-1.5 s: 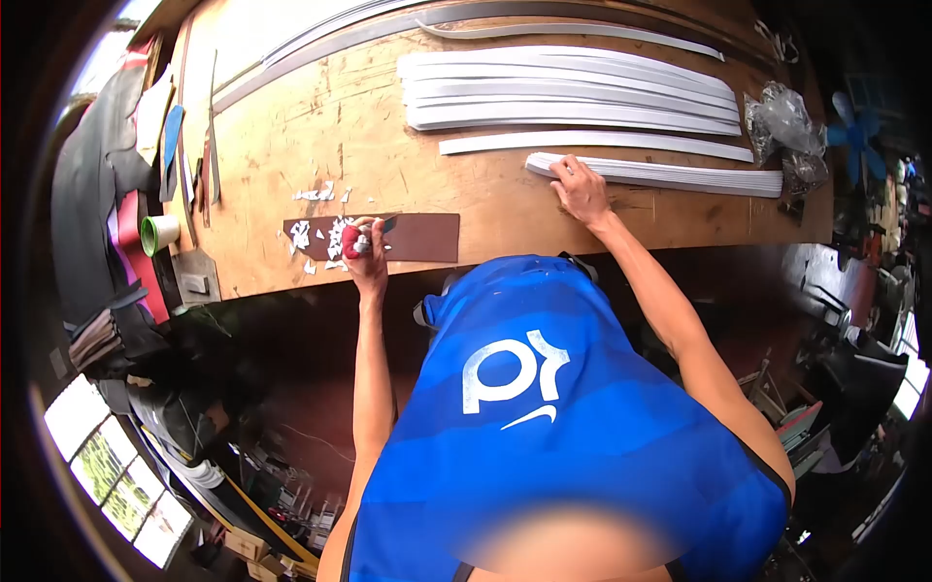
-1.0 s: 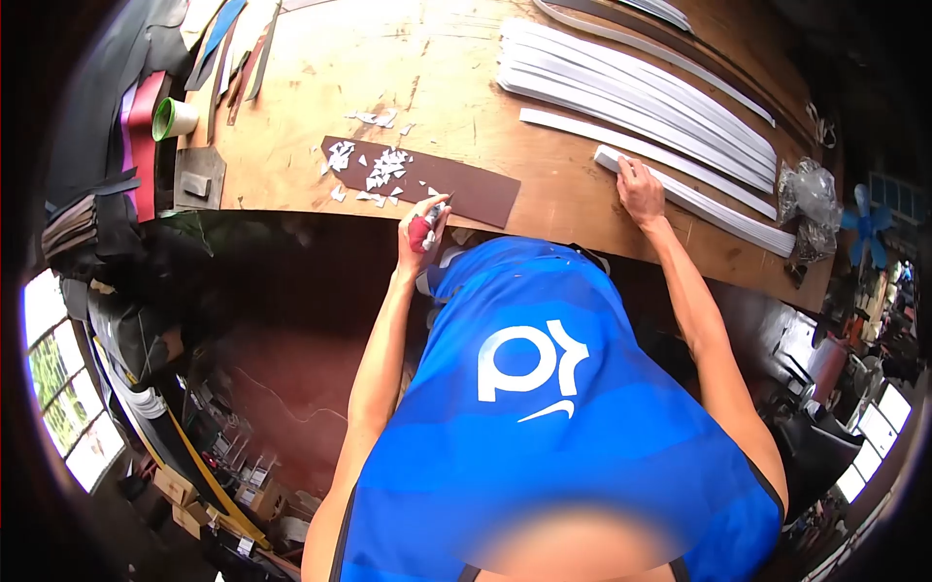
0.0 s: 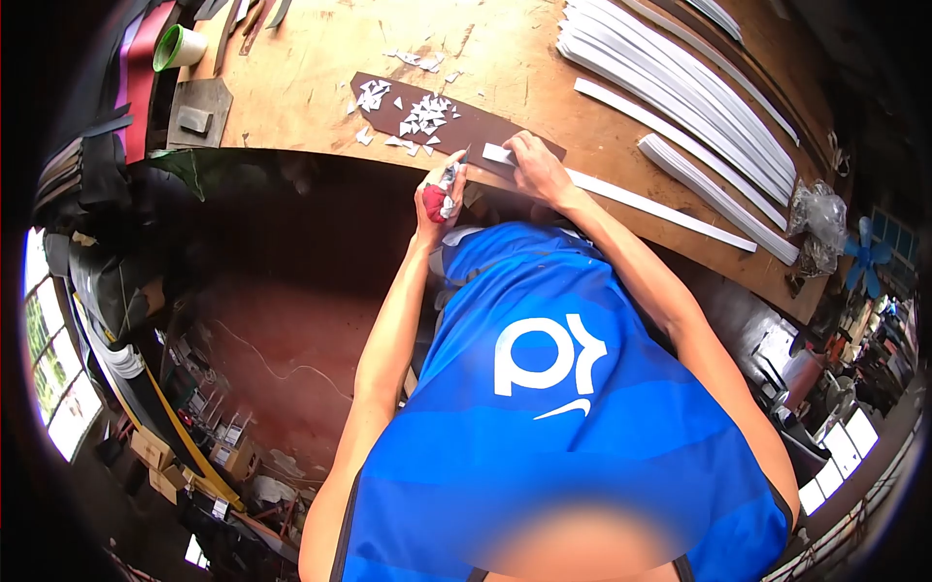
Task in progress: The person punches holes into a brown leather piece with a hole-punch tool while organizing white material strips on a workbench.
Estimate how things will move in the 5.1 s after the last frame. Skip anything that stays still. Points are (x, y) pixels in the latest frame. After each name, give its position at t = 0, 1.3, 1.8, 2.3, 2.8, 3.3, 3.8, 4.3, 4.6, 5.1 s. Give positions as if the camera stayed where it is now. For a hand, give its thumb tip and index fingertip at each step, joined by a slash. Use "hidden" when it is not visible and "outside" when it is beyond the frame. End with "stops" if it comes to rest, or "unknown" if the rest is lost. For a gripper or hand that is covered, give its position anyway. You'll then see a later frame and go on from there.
red-handled cutting knife: (443, 194) (461, 191) (461, 193) (458, 197) (464, 198) (462, 197) (461, 196) (444, 186) (444, 180) (438, 174)
small dark template piece: (511, 157) (493, 154) stops
left hand: (463, 172)/(461, 160) (478, 169)/(475, 157) (478, 169)/(478, 156) (477, 171)/(476, 158) (482, 170)/(480, 155) (481, 171)/(481, 157) (481, 172)/(480, 156) (469, 167)/(469, 152) (470, 168)/(476, 148) (464, 170)/(477, 152)
right hand: (520, 166)/(506, 146) (502, 163)/(499, 153) (502, 164)/(498, 153) (502, 163)/(498, 153) (501, 164)/(499, 155) (518, 173)/(511, 158) (499, 170)/(505, 162) stops

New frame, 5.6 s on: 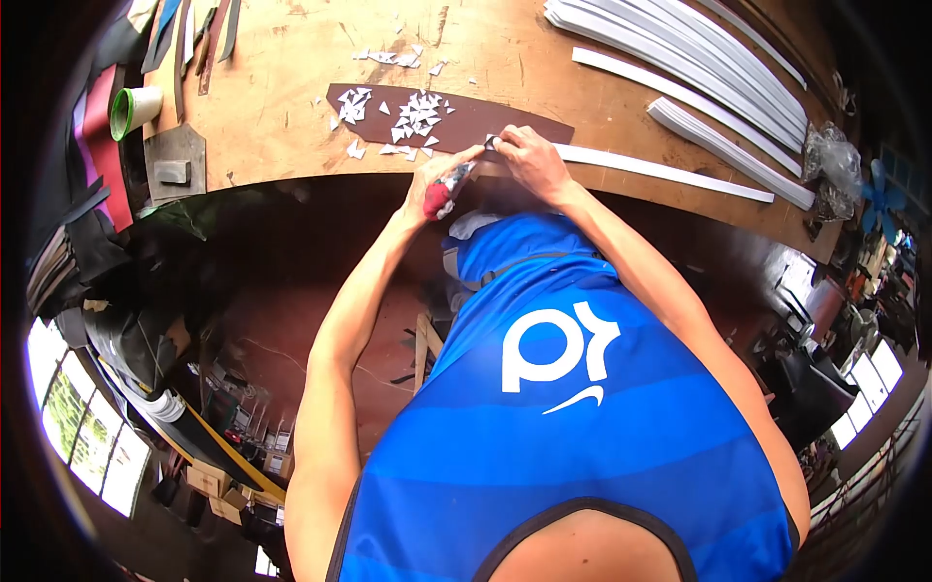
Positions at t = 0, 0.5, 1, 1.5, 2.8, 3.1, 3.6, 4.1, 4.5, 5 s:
red-handled cutting knife: (446, 188) (423, 182) (465, 189) (510, 193) (513, 187) (515, 185) (520, 191) (516, 190) (521, 195) (523, 195)
long white strip: (642, 167) (641, 170) (687, 186) (636, 176) (644, 177) stops
left hand: (471, 166)/(481, 146) (450, 163)/(456, 146) (475, 172)/(464, 157) (505, 168)/(487, 157) (506, 163)/(490, 152) (505, 163)/(490, 155) (514, 169)/(498, 160) stops

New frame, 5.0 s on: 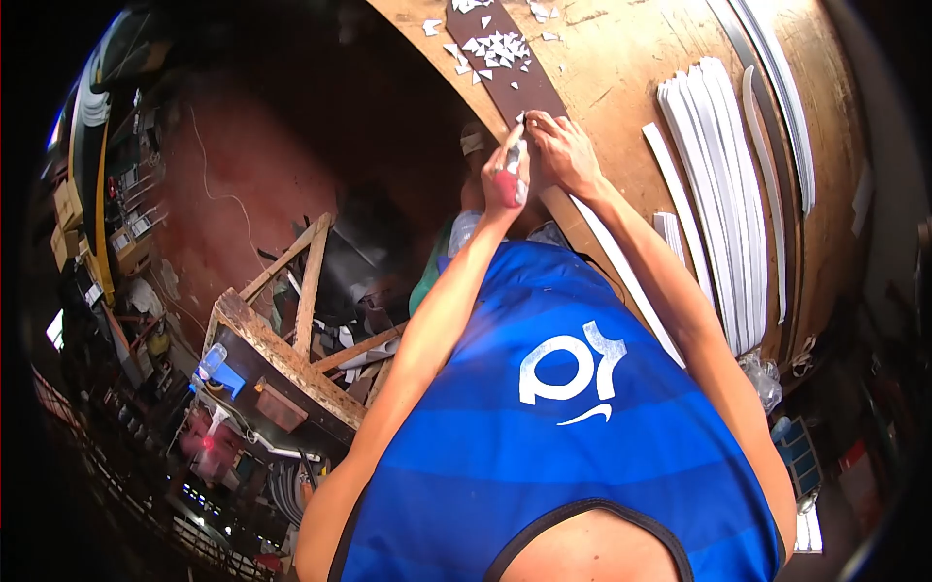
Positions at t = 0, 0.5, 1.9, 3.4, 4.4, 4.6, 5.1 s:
red-handled cutting knife: (511, 175) (478, 144) (583, 91) (689, 77) (676, 49) (583, 39) (496, 125)
long white strip: (612, 252) (608, 258) (628, 258) (714, 257) (716, 238) (716, 238) hidden
left hand: (524, 148)/(519, 127) (507, 134)/(514, 125) (560, 123)/(579, 109) (682, 89)/(673, 78) (675, 66)/(663, 53) (604, 61)/(588, 56) (530, 132)/(537, 121)
right hand: (540, 146)/(529, 125) (533, 148)/(529, 128) (640, 288)/(629, 287) (731, 345)/(726, 346) (710, 305)/(708, 304) (660, 255)/(671, 255) (664, 239)/(674, 237)

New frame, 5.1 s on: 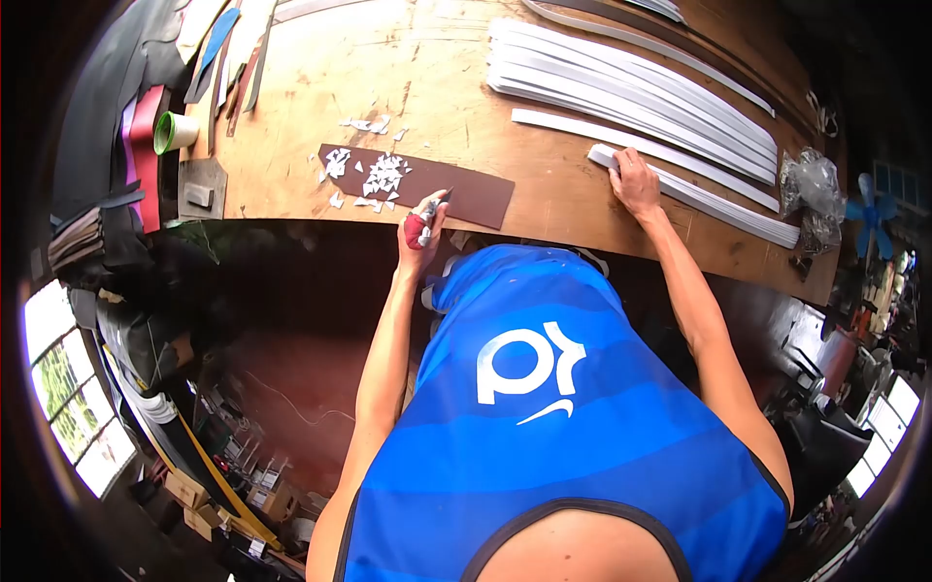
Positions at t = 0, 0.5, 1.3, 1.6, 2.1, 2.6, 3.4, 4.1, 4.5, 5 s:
red-handled cutting knife: (422, 223) (386, 225) (386, 228) (406, 241) (420, 250) (416, 238) (425, 238) stops
long white strip: (702, 196) (619, 226) (595, 219) stops
left hand: (445, 206)/(443, 194) (408, 209)/(407, 195) (403, 206)/(398, 194) (416, 223)/(414, 211) (422, 232)/(419, 207) (432, 218)/(427, 201) (439, 217)/(434, 199) stops
right hand: (612, 168)/(615, 158) (496, 220)/(494, 207) (470, 211)/(468, 198) (468, 204)/(464, 190) (465, 206)/(454, 185) (462, 206)/(457, 198) (461, 206)/(457, 199) (461, 205)/(457, 198) (460, 205)/(458, 200) (474, 210)/(468, 201)

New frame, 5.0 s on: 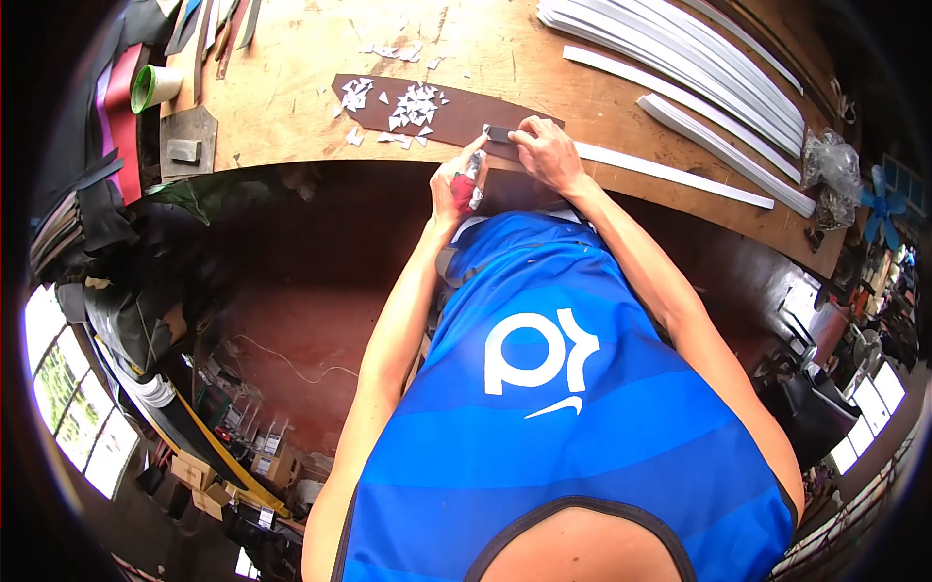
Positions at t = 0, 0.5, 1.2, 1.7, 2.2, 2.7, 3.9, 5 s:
red-handled cutting knife: (467, 179) (468, 183) (440, 166) (441, 165) (451, 161) (424, 157) (509, 186) (499, 170)
left hand: (484, 156)/(481, 137) (485, 161)/(483, 138) (466, 152)/(475, 132) (463, 155)/(479, 132) (470, 153)/(485, 126) (451, 139)/(457, 123) (503, 160)/(489, 150) (500, 150)/(490, 141)
right hand: (521, 149)/(515, 139) (517, 149)/(513, 141) (502, 141)/(493, 132) (504, 142)/(490, 131) (505, 144)/(491, 134) (505, 144)/(492, 135) (515, 143)/(493, 137) (515, 145)/(493, 137)

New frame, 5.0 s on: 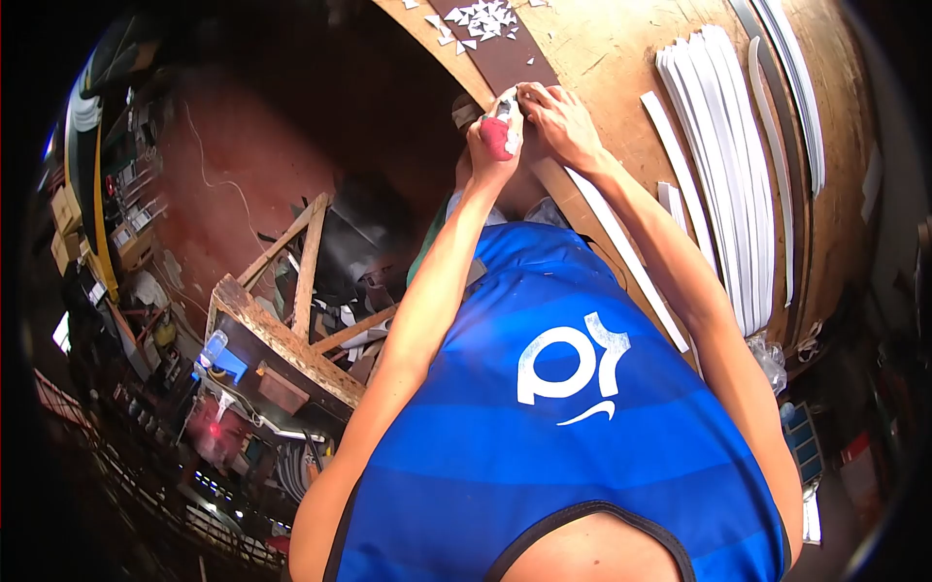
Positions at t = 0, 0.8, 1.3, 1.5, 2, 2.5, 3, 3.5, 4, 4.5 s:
red-handled cutting knife: (499, 127) (504, 143) (500, 151) (498, 143) (451, 91) (536, 110) (566, 104) (623, 26) (705, 43) (692, 33)
long white strip: (610, 228) (612, 226) (610, 225) (609, 226) (610, 255) (621, 238) (618, 235) (661, 246) (713, 204) (714, 199)
left hand: (517, 113)/(515, 99) (518, 118)/(512, 101) (517, 136)/(512, 111) (512, 127)/(510, 109) (479, 98)/(494, 88) (524, 90)/(553, 84) (555, 133)/(561, 117) (610, 50)/(606, 39) (697, 50)/(695, 42) (683, 40)/(675, 27)
right hand: (532, 120)/(522, 98) (534, 115)/(522, 96) (535, 117)/(522, 97) (533, 119)/(521, 99) (527, 113)/(529, 83) (606, 190)/(614, 183) (615, 226)/(602, 218) (699, 355)/(693, 357) (743, 314)/(737, 317) (722, 312)/(718, 314)

